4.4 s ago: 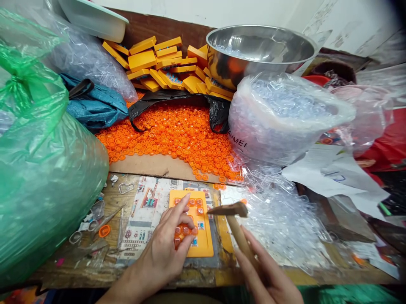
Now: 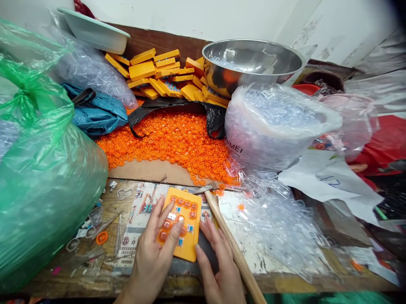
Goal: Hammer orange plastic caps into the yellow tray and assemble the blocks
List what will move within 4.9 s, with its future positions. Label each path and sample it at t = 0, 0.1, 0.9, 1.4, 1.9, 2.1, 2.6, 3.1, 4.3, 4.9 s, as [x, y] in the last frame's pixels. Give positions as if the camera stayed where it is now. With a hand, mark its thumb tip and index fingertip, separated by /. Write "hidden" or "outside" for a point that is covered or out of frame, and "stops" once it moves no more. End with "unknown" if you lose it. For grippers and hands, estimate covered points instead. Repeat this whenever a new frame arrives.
yellow tray with orange caps: [180, 224] [182, 223] [183, 233] [185, 243] [197, 249] [195, 252] [197, 256] [201, 263] [196, 263] [199, 261]
clear oblong plastic cover: hidden hidden hidden [236, 207] [193, 233] [190, 239] [198, 249] [199, 250] [191, 240] [193, 239]
left hand: [174, 218]/[159, 197] [172, 215]/[153, 195] [182, 227]/[181, 209] [181, 230]/[179, 213] [174, 223]/[174, 215] [181, 230]/[179, 214] [187, 243]/[180, 224] [193, 238]/[190, 227] [186, 232]/[189, 226] [191, 258]/[187, 227]
right hand: [200, 247]/[206, 221] [201, 249]/[209, 223] [218, 253]/[215, 228] [239, 209]/[234, 202] [207, 235]/[206, 232] [201, 241]/[197, 238] [207, 240]/[221, 211] [211, 238]/[220, 215] [262, 252]/[261, 241] [268, 251]/[270, 249]

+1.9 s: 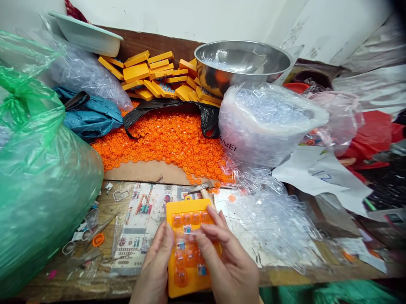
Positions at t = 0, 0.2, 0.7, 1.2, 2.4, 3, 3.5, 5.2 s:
yellow tray with orange caps: [192, 247] [190, 249] [192, 253] [196, 260] [193, 261] [194, 258] [187, 243] hidden
clear oblong plastic cover: [188, 231] [185, 237] [194, 246] [194, 247] [187, 239] [188, 237] [181, 228] hidden
clear oblong plastic cover: hidden hidden hidden hidden hidden [268, 243] [199, 269] hidden
left hand: [169, 222]/[171, 215] [176, 228]/[176, 214] [182, 241]/[177, 223] [188, 236]/[186, 226] [181, 230]/[185, 225] [186, 255]/[184, 226] [211, 285]/[180, 228] unknown
right hand: [202, 232]/[201, 230] [196, 238]/[191, 235] [201, 236]/[215, 209] [205, 234]/[215, 212] [257, 248]/[256, 237] [262, 245]/[264, 243] [212, 269]/[204, 281] [131, 210]/[130, 201]

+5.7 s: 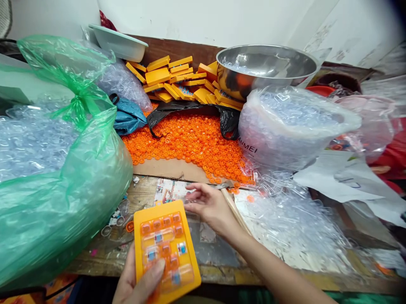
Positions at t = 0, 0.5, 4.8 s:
small clear plastic cover: [188, 201] [220, 237] hidden
right hand: [180, 200]/[183, 191] [216, 242]/[208, 229] unknown

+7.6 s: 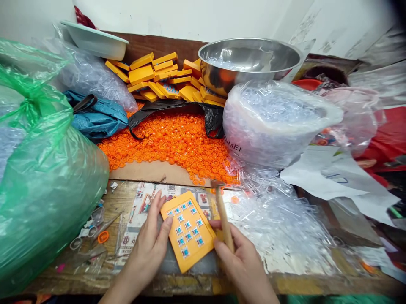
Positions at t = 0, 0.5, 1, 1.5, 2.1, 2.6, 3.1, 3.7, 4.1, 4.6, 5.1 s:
wooden-handled hammer: [228, 236] [229, 244] [234, 241] [218, 246] [227, 247] [261, 249] [256, 249] [267, 258] [226, 248] [244, 234] [253, 216]
orange plastic cap: hidden [202, 183] [188, 195] [170, 210] stops
orange plastic cap: hidden hidden hidden hidden hidden hidden hidden [208, 183] [179, 212] stops
left hand: [167, 215]/[157, 194] [198, 185]/[203, 184] [175, 181]/[179, 185] [168, 213]/[172, 189] [170, 214]/[168, 188] [213, 194]/[219, 197] [214, 199]/[221, 197] [206, 189]/[213, 182] [177, 214]/[183, 201] [176, 212]/[179, 197] [176, 213]/[178, 199]
right hand: [215, 237]/[210, 228] [211, 237]/[212, 233] [223, 234]/[221, 227] [213, 253]/[205, 227] [217, 255]/[211, 231] [245, 244]/[261, 230] [239, 245]/[255, 230] [248, 252]/[263, 237] [223, 259]/[220, 233] [230, 236]/[226, 212] [232, 202]/[231, 184]

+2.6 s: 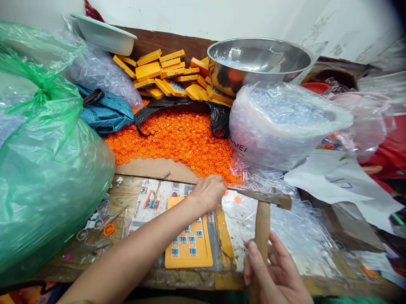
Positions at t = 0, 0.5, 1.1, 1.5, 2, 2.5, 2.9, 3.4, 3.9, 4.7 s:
wooden-handled hammer: [260, 249] [255, 250] [266, 258] [227, 246] [243, 234] [253, 217] [245, 228] [249, 232] [225, 241] [259, 215]
orange plastic cap: hidden hidden [213, 181] [184, 208] stops
orange plastic cap: hidden hidden hidden hidden hidden hidden [223, 223] [191, 208] stops
left hand: [217, 193]/[222, 196] [217, 198]/[224, 196] [211, 187]/[218, 181] [181, 210]/[187, 198] [181, 209]/[184, 194] [181, 210]/[183, 196] [219, 229]/[228, 215] [190, 210]/[194, 190] [188, 210]/[189, 189] [191, 211]/[190, 190]
right hand: [249, 242]/[265, 229] [243, 243]/[258, 230] [251, 250]/[266, 236] [227, 256]/[225, 231] [234, 234]/[231, 211] [235, 202]/[234, 184] [226, 217]/[228, 195] [235, 225]/[235, 207] [231, 254]/[224, 225] [230, 195]/[234, 179]

